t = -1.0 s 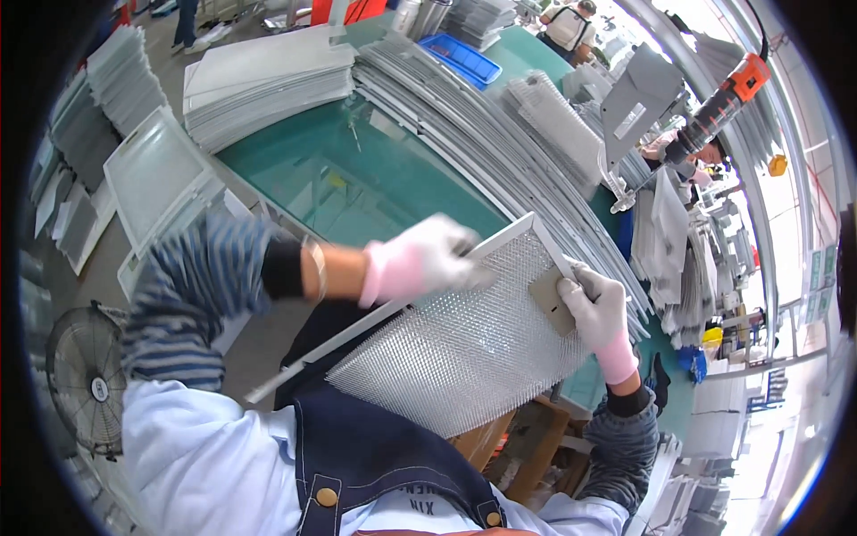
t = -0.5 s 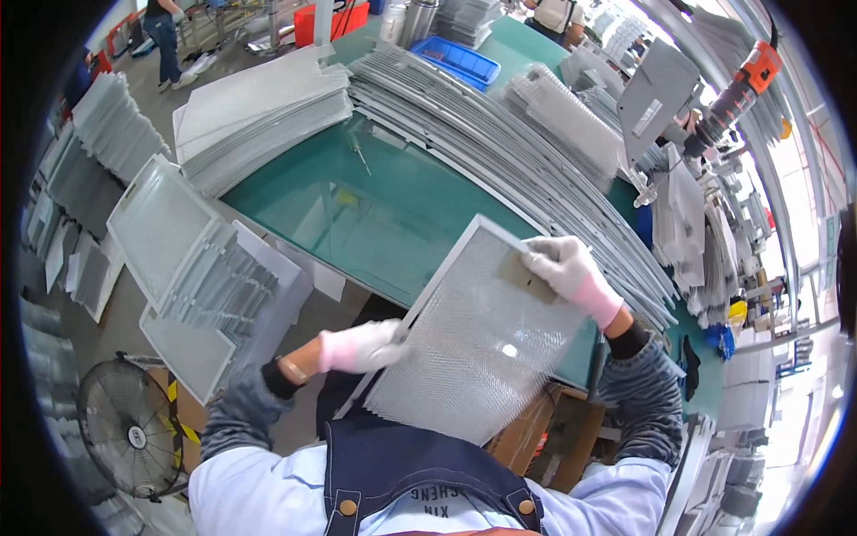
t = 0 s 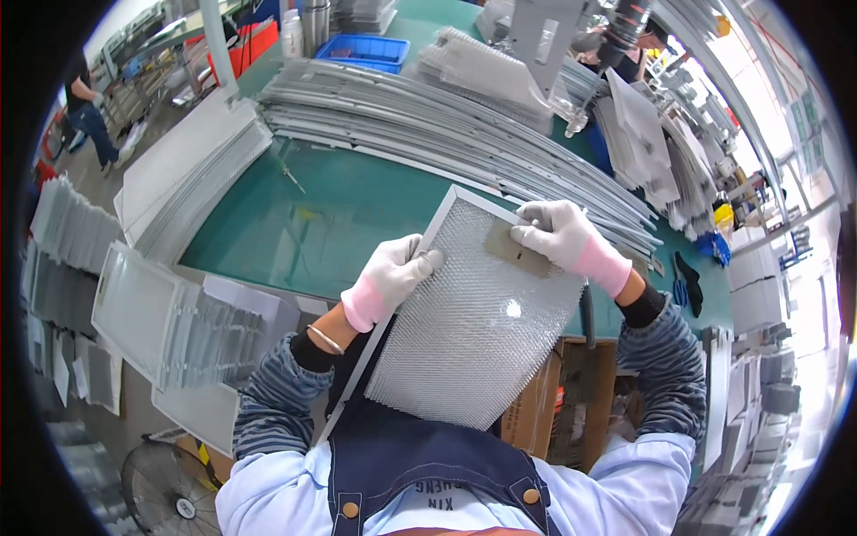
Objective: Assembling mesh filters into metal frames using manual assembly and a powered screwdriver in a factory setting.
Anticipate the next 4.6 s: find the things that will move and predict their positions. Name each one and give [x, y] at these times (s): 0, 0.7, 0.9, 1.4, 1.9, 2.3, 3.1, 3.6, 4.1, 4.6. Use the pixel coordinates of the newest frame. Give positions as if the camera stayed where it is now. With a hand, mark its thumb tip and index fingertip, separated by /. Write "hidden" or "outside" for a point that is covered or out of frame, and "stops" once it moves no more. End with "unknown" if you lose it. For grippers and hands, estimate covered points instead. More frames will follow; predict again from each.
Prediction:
metal mesh filter with partly fitted frame: [471, 315] [321, 52] [301, 69] [384, 161] [406, 339] [442, 380] [447, 393] [434, 389] [438, 379] [422, 389]
left hand: [440, 254]/[440, 261] [158, 43]/[192, 16] [158, 95]/[182, 68] [284, 198]/[299, 186] [391, 315]/[367, 299] [442, 360]/[420, 343] [437, 361]/[426, 347] [398, 356]/[385, 343] [381, 343]/[372, 337] [365, 358]/[367, 337]
right hand: [521, 232]/[519, 228] [462, 36]/[444, 39] [493, 137]/[459, 127] [552, 172]/[546, 154] [466, 422]/[444, 401] [514, 340]/[508, 319] [467, 355]/[467, 345] [442, 348]/[445, 343] [496, 338]/[502, 335] [396, 355]/[400, 349]

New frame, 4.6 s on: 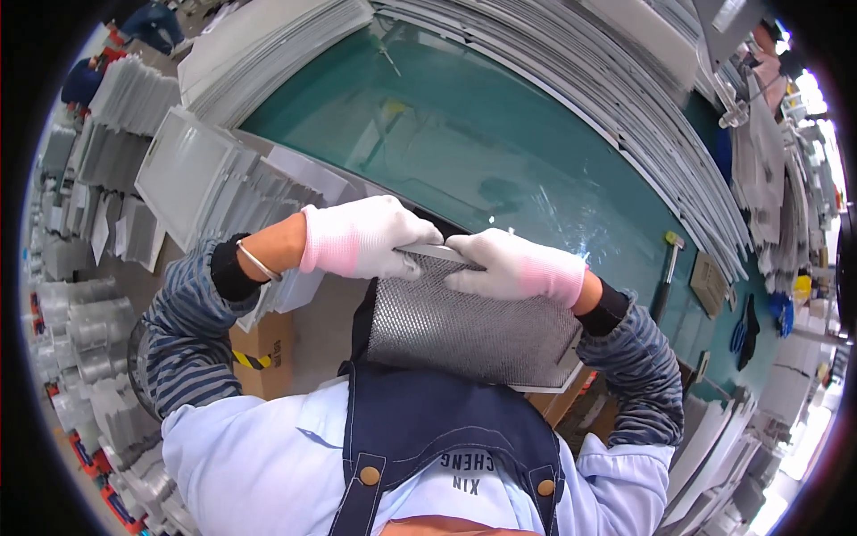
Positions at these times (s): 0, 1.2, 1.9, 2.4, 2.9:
metal mesh filter with partly fitted frame: [469, 324] [471, 317] [549, 142] [613, 160] [445, 137]
left hand: [418, 270]/[428, 246] [367, 293]/[374, 244] [369, 54]/[446, 50] [511, 37]/[518, 33] [333, 29]/[369, 52]
right hand: [454, 277]/[460, 271] [439, 278]/[446, 242] [609, 243]/[613, 214] [603, 227]/[615, 207] [544, 215]/[555, 203]

